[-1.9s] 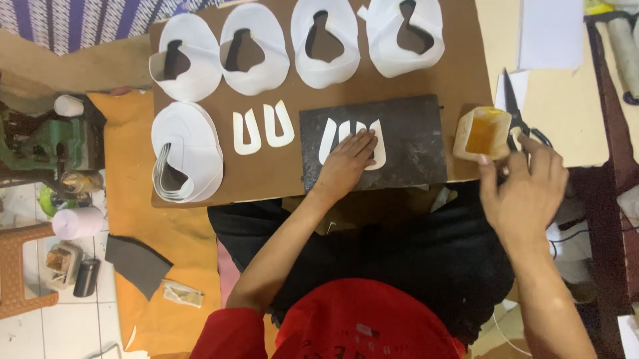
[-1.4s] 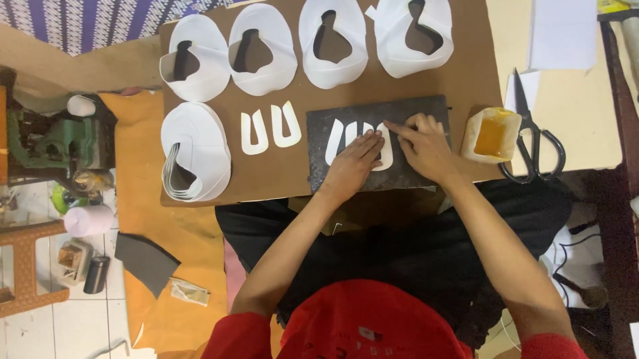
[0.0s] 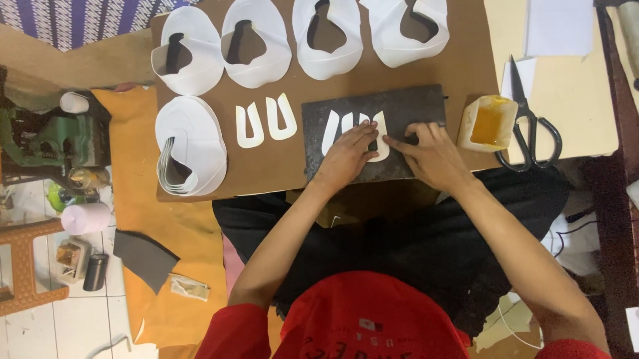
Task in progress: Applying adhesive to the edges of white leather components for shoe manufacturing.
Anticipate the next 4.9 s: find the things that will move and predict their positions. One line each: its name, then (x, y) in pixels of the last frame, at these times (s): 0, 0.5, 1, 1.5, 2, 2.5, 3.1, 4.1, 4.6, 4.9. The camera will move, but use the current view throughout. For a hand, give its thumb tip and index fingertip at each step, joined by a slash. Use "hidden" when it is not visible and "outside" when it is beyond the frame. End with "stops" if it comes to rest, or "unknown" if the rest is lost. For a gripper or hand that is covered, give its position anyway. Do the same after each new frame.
left hand: (380, 154)/(380, 132) (379, 155)/(379, 133) (379, 154)/(379, 133) (374, 152)/(380, 133) (376, 151)/(380, 133) (375, 151)/(380, 133) (373, 150)/(377, 133) (352, 146)/(354, 134) (351, 151)/(355, 136) (353, 151)/(358, 132)
right hand: (405, 150)/(387, 144) (398, 136)/(383, 126) (405, 170)/(391, 158) (394, 179)/(385, 169) (401, 149)/(388, 134) (405, 154)/(389, 143) (445, 152)/(460, 144) (493, 152)/(499, 143) (493, 156)/(511, 156) (413, 139)/(409, 127)

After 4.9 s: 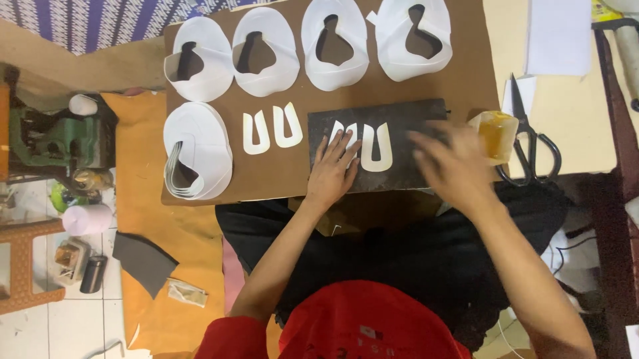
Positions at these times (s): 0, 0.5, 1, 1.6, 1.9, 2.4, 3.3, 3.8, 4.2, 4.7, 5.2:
left hand: (357, 160)/(363, 142) (363, 161)/(368, 147) (359, 160)/(355, 148) (347, 158)/(353, 151) (347, 159)/(353, 151) (346, 159)/(353, 151) (347, 160)/(357, 148) (347, 162)/(363, 155) (349, 163)/(364, 156) (348, 163)/(364, 156) (346, 158)/(356, 148)
right hand: (417, 150)/(413, 138) (384, 133)/(368, 126) (385, 142)/(368, 138) (388, 167)/(370, 166) (395, 175)/(375, 174) (391, 176)/(371, 173) (388, 177)/(371, 170) (394, 182)/(381, 173) (391, 186)/(381, 172) (392, 184)/(378, 173) (384, 174)/(368, 169)

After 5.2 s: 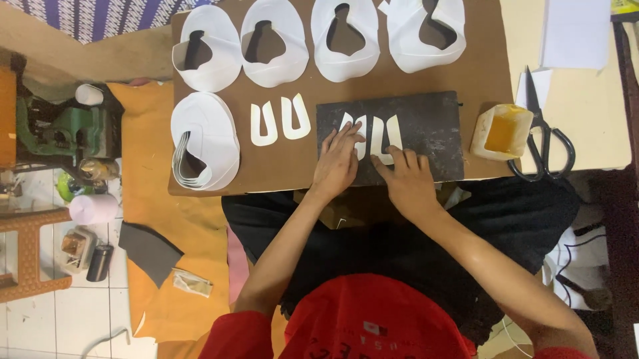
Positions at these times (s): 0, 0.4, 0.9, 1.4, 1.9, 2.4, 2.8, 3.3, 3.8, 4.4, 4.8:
white U-shaped leather piece: (385, 141) (385, 141) (385, 141) (385, 141) (385, 141) (385, 141) (385, 141) (386, 134) (329, 140) (298, 160) (298, 160)
left hand: (354, 151)/(364, 141) (354, 151)/(362, 142) (355, 150)/(363, 141) (353, 148)/(362, 135) (347, 170)/(357, 162) (360, 169)/(370, 168) (383, 164)/(385, 161) (385, 152)/(385, 148) (325, 157)/(323, 151) (297, 181)/(297, 178) (300, 189)/(300, 182)
right hand: (393, 168)/(376, 162) (385, 152)/(373, 142) (386, 135)/(375, 123) (387, 167)/(376, 162) (423, 160)/(428, 135) (423, 159)/(426, 137) (423, 158)/(425, 138) (426, 158)/(428, 138) (431, 169)/(435, 149) (425, 169)/(426, 154) (422, 168)/(423, 154)

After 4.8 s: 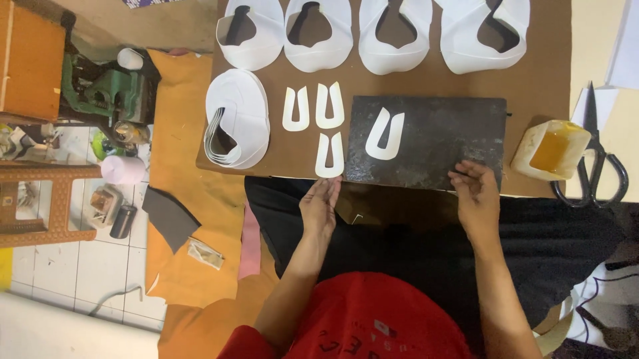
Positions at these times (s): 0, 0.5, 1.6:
left hand: (327, 182)/(327, 175) (325, 186)/(323, 184) (394, 139)/(386, 136)
right hand: (460, 179)/(463, 164) (472, 185)/(475, 167) (558, 168)/(563, 165)

